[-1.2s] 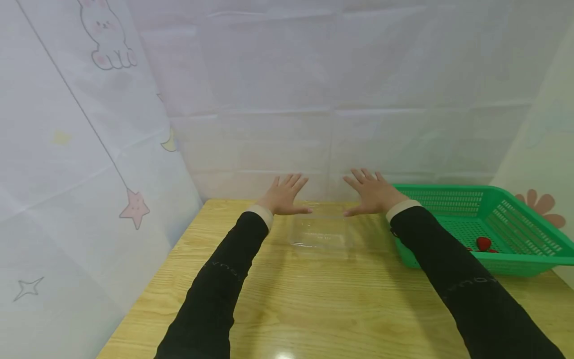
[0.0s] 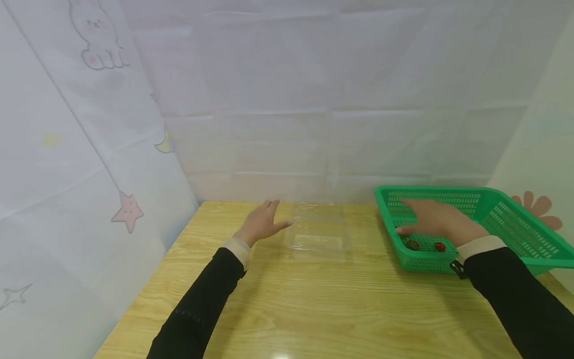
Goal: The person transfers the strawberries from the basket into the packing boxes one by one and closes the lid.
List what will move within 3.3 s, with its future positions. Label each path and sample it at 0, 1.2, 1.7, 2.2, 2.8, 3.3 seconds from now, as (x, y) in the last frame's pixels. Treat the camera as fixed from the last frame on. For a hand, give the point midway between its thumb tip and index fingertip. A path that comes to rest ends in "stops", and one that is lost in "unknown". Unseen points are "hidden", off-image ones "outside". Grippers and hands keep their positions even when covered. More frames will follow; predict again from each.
left hand: (291, 212) (293, 231) stops
right hand: (404, 217) (415, 248) unknown

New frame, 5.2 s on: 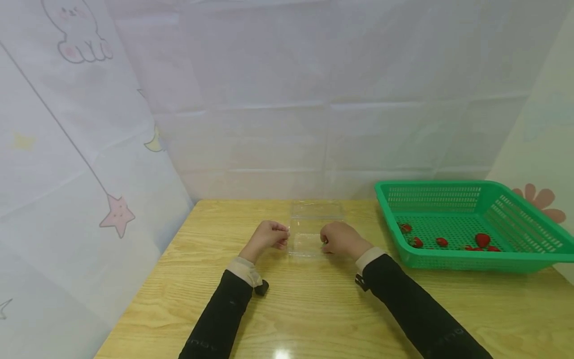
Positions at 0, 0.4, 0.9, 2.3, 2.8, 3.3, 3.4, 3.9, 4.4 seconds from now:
red strawberry: hidden hidden hidden hidden hidden hidden (411, 227) (394, 210) (359, 214)
right hand: (331, 249) (333, 239) (378, 215) unknown

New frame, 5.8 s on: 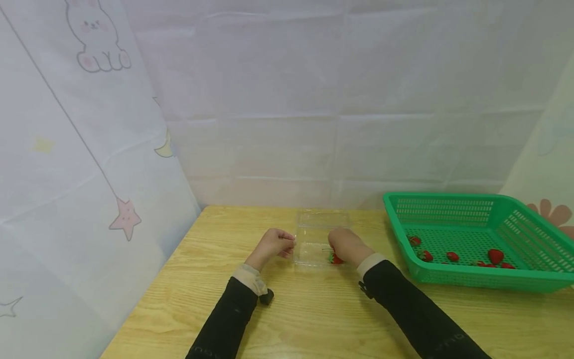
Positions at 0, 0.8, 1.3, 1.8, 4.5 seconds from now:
right hand: (344, 249) (344, 248) (350, 240) (383, 228) unknown

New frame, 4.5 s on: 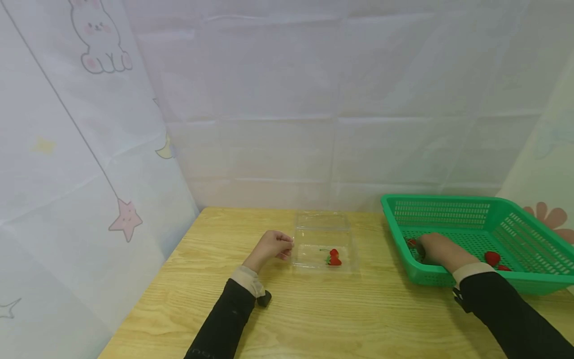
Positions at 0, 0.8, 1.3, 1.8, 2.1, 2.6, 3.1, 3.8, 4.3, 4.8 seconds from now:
red strawberry: hidden (426, 241) (397, 223) (348, 232) (327, 241) (319, 250) (319, 256) stops

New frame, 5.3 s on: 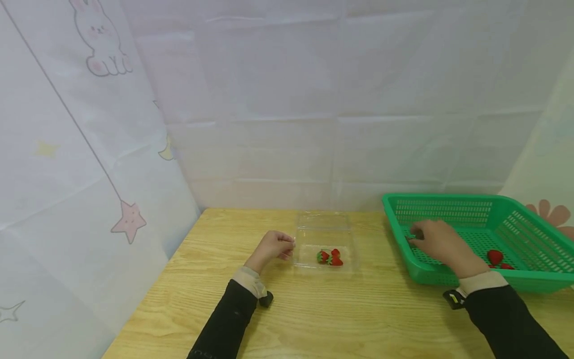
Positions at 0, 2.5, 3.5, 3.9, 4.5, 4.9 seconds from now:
red strawberry: hidden hidden (352, 235) (330, 245) (321, 253) (319, 256)

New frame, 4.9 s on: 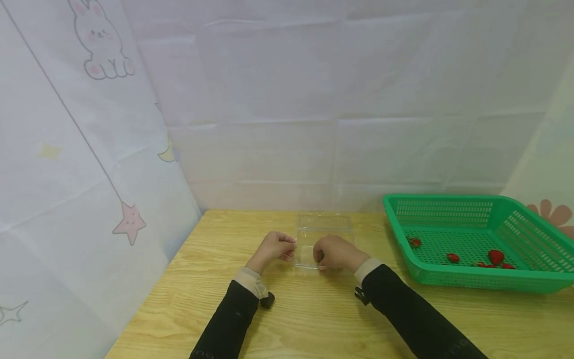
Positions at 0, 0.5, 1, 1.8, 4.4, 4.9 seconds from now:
right hand: (325, 267) (325, 269) (323, 267) (347, 232) unknown

